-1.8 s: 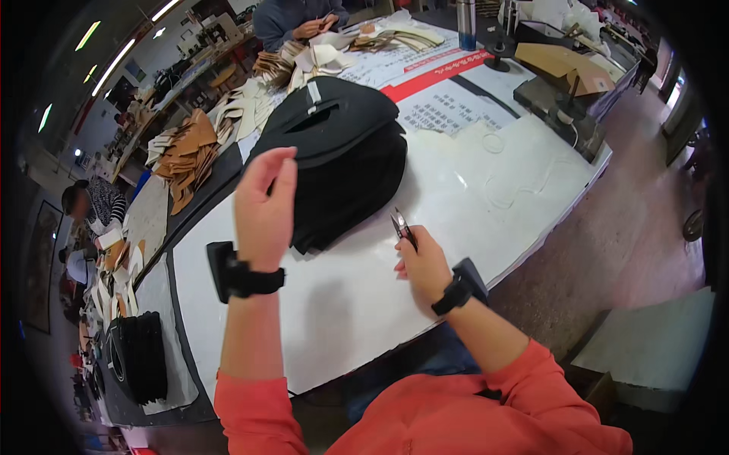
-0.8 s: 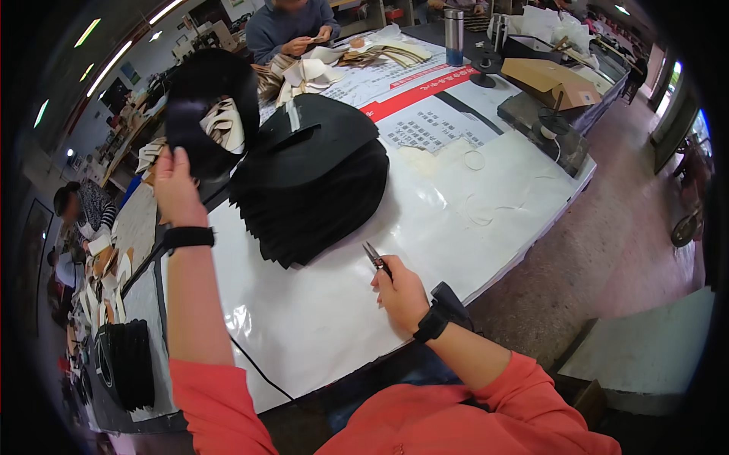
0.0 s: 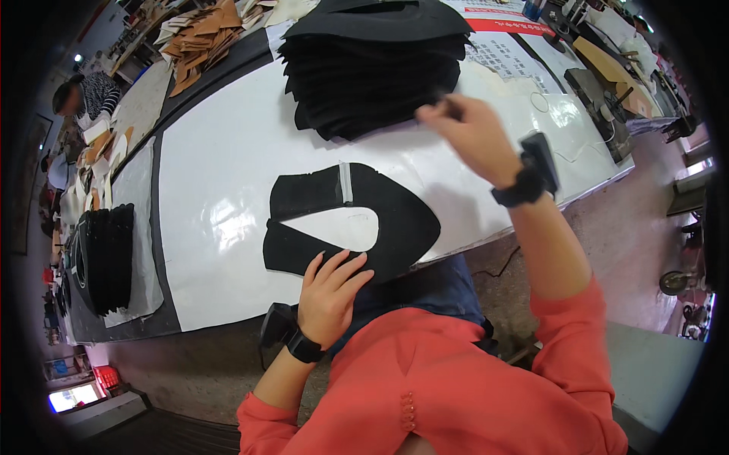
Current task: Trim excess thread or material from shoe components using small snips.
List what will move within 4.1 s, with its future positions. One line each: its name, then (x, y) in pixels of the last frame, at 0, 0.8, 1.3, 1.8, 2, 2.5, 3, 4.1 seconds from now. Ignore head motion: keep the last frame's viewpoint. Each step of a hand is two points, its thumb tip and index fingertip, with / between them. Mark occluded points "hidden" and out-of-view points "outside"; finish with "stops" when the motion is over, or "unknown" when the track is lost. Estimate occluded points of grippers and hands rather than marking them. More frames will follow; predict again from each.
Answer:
small metal thread snips: (449, 109) (354, 105) (339, 95) (330, 180) (334, 250) (330, 262) (324, 266) hidden
black U-shaped shoe upper: (404, 225) (399, 219) (397, 217) (386, 249) (368, 209) stops
stack of black shoe uppers: (374, 66) (370, 65) (367, 54) (342, 107) stops
left hand: (353, 287)/(369, 273) (362, 289)/(373, 275) (362, 289)/(375, 272) (412, 284)/(423, 276) (418, 288)/(419, 284) (428, 295)/(427, 292) (445, 287)/(446, 293) (427, 244)/(436, 241)
right hand: (421, 112)/(438, 127) (350, 116)/(359, 121) (337, 108)/(340, 102) (316, 227)/(319, 210) (333, 306)/(323, 267) (343, 312)/(328, 279) (343, 311)/(327, 280) (329, 262)/(319, 216)

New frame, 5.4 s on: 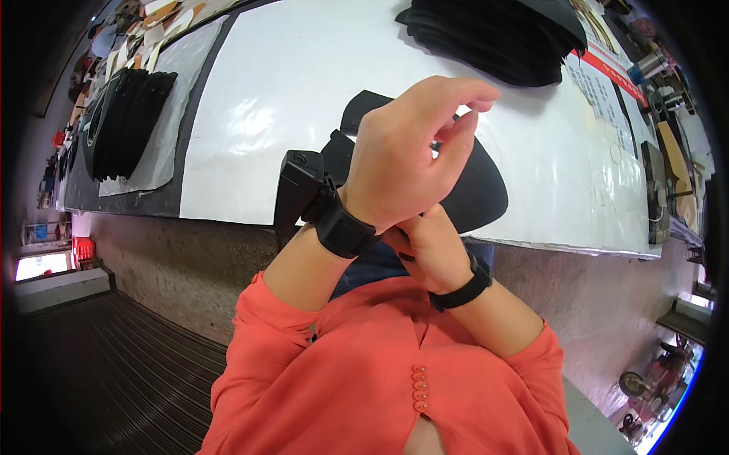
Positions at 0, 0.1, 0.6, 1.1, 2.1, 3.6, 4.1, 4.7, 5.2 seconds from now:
small metal thread snips: hidden hidden (605, 183) (570, 157) (453, 101) (417, 112) (439, 135) (439, 196) (370, 251)
black U-shaped shoe upper: (481, 188) (481, 188) (462, 194) (468, 187) (501, 176) stops
thin white reinforcement tape: hidden hidden hidden (589, 178) (588, 150) (560, 194) (553, 154) (423, 191) (371, 233)
left hand: (465, 117)/(485, 92) (448, 114)/(467, 92) (358, 194)/(367, 166) (383, 200)/(389, 164) (498, 244)/(501, 199) (483, 201)/(505, 203) (455, 243)/(470, 227) (394, 197)/(407, 180) (224, 193)/(227, 185)
right hand: (379, 200)/(374, 217) (370, 210)/(360, 223) (584, 182)/(575, 175) (586, 192)/(591, 196) (476, 118)/(479, 112) (421, 124)/(422, 119) (442, 138)/(443, 128) (431, 208)/(426, 201) (402, 249)/(407, 249)

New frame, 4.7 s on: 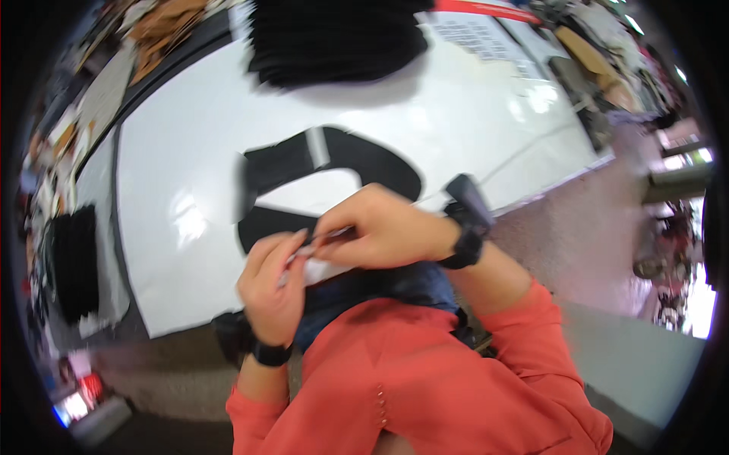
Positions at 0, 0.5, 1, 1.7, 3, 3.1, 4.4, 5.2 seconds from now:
small metal thread snips: (333, 238) (293, 315) (295, 277) (300, 224) (276, 187) (275, 192) (264, 183) (352, 228)
black U-shaped shoe upper: (390, 174) (390, 174) (390, 174) (390, 174) (389, 219) (389, 220) (385, 227) (399, 172)
thin white reinforcement tape: (300, 255) (268, 301) (285, 201) (296, 246) (287, 230) (287, 232) (283, 224) (299, 208)
left hand: (299, 253)/(300, 234) (173, 302)/(173, 293) (156, 325)/(154, 320) (293, 253)/(285, 252) (304, 278)/(277, 249) (304, 277)/(276, 250) (298, 272)/(290, 249) (284, 241)/(285, 229)
right hand: (328, 255)/(324, 247) (322, 300)/(328, 297) (535, 72)/(529, 67) (306, 248)/(302, 241) (284, 208)/(290, 199) (283, 212)/(288, 203) (277, 201)/(281, 191) (362, 220)/(324, 205)

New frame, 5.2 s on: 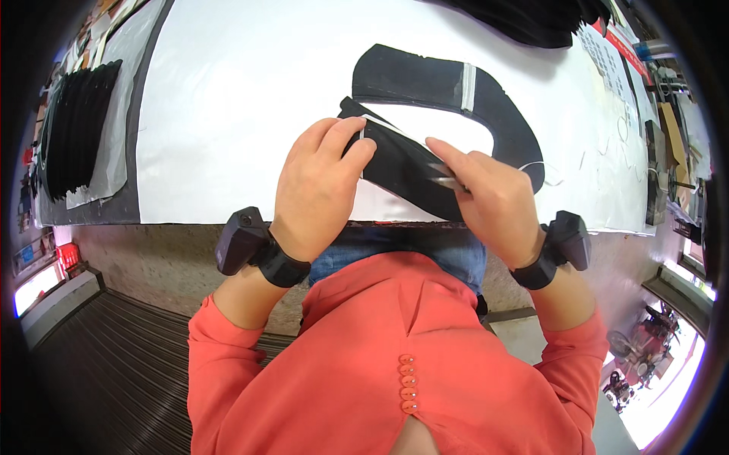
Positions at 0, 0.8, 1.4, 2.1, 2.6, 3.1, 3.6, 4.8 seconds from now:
small metal thread snips: (449, 179) (425, 183) (445, 182) (461, 149) (473, 137) (465, 141) (484, 141) (481, 119)
black U-shaped shoe upper: (515, 146) (520, 151) (510, 129) (511, 119) (512, 113) (512, 116) (512, 117) (504, 101)
thin white reinforcement tape: (393, 129) (395, 139) (392, 158) (422, 162) (429, 161) (438, 163) (452, 164) (447, 160)
left hand: (352, 158)/(363, 145) (347, 159)/(371, 127) (353, 204)/(357, 162) (406, 201)/(417, 172) (405, 201)/(416, 173) (418, 202)/(436, 182) (429, 199)/(444, 185) (439, 192)/(468, 178)
right hand: (458, 173)/(432, 140) (447, 188)/(424, 160) (439, 193)/(431, 170) (447, 159)/(457, 179) (458, 156)/(468, 161) (462, 163)/(470, 166) (475, 163)/(482, 164) (484, 146)/(490, 142)

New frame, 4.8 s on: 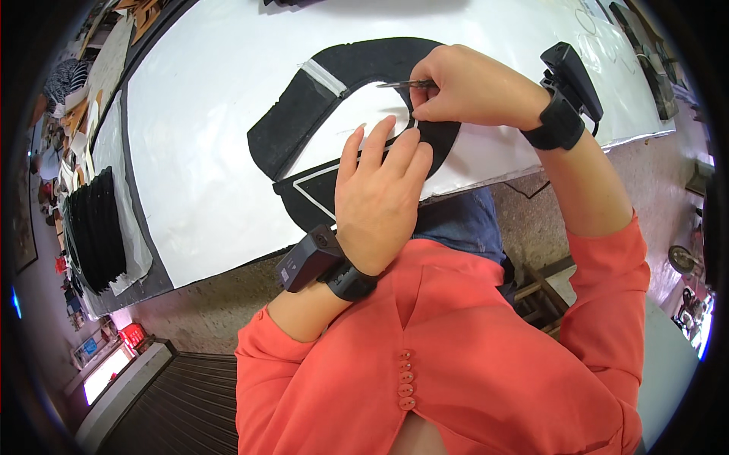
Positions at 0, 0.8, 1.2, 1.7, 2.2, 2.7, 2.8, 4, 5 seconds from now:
small metal thread snips: (410, 84) (421, 94) (423, 115) (412, 119) (422, 102) (418, 96) (414, 89) (406, 129) (405, 127)
black U-shaped shoe upper: (419, 55) (444, 150) (441, 170) (437, 186) (441, 176) (445, 172) (446, 172) (408, 204) (410, 196)
thin white reinforcement tape: (393, 141) (382, 157) (374, 163) (370, 171) (329, 142) (330, 144) (331, 145) (329, 147) (324, 151)
left hand: (400, 175)/(420, 150) (399, 184)/(410, 166) (392, 196)/(401, 180) (383, 197)/(394, 186) (394, 189)/(406, 177) (395, 177)/(414, 164) (394, 179)/(414, 164) (379, 207)/(393, 192) (379, 206)/(390, 192)
right hand: (425, 110)/(433, 102) (424, 124)/(431, 120) (425, 145)/(435, 139) (418, 143)/(430, 136) (425, 132)/(438, 124) (425, 119)/(434, 112) (425, 116)/(435, 109) (409, 156)/(420, 152) (415, 153)/(423, 147)

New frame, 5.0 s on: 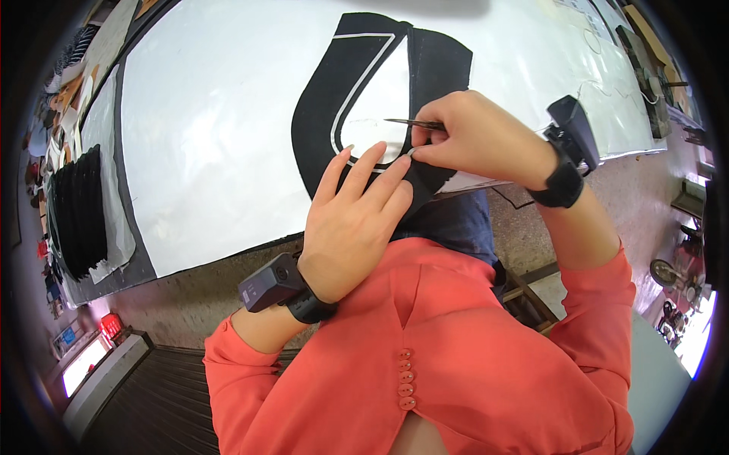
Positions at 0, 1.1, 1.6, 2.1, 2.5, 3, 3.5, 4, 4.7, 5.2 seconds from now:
small metal thread snips: (418, 123) (419, 102) (425, 114) (428, 102) (439, 93) (433, 107) (445, 88) (447, 90) (457, 73) (477, 152)
black U-shaped shoe upper: (418, 191) (318, 193) (306, 199) (306, 199) (305, 199) (301, 211) (299, 214) (298, 199) (300, 151) (311, 132)
thin white reinforcement tape: (334, 139) (331, 144) (328, 147) (326, 148) (326, 148) (318, 166) (317, 167) (315, 168) (318, 156) (319, 156)
left hand: (386, 199)/(397, 186) (394, 193)/(411, 177) (397, 200)/(407, 184) (397, 197)/(407, 184) (399, 196)/(404, 190) (399, 208)/(412, 187) (400, 205)/(411, 180) (414, 179)/(423, 168) (422, 148)/(434, 136) (425, 144)/(440, 124)
right hand: (426, 149)/(433, 144) (425, 131)/(436, 126) (426, 140)/(438, 133) (431, 129)/(440, 125) (438, 126)/(444, 117) (431, 135)/(443, 130) (443, 116)/(451, 114) (447, 116)/(455, 112) (453, 99)/(457, 95) (487, 148)/(479, 133)

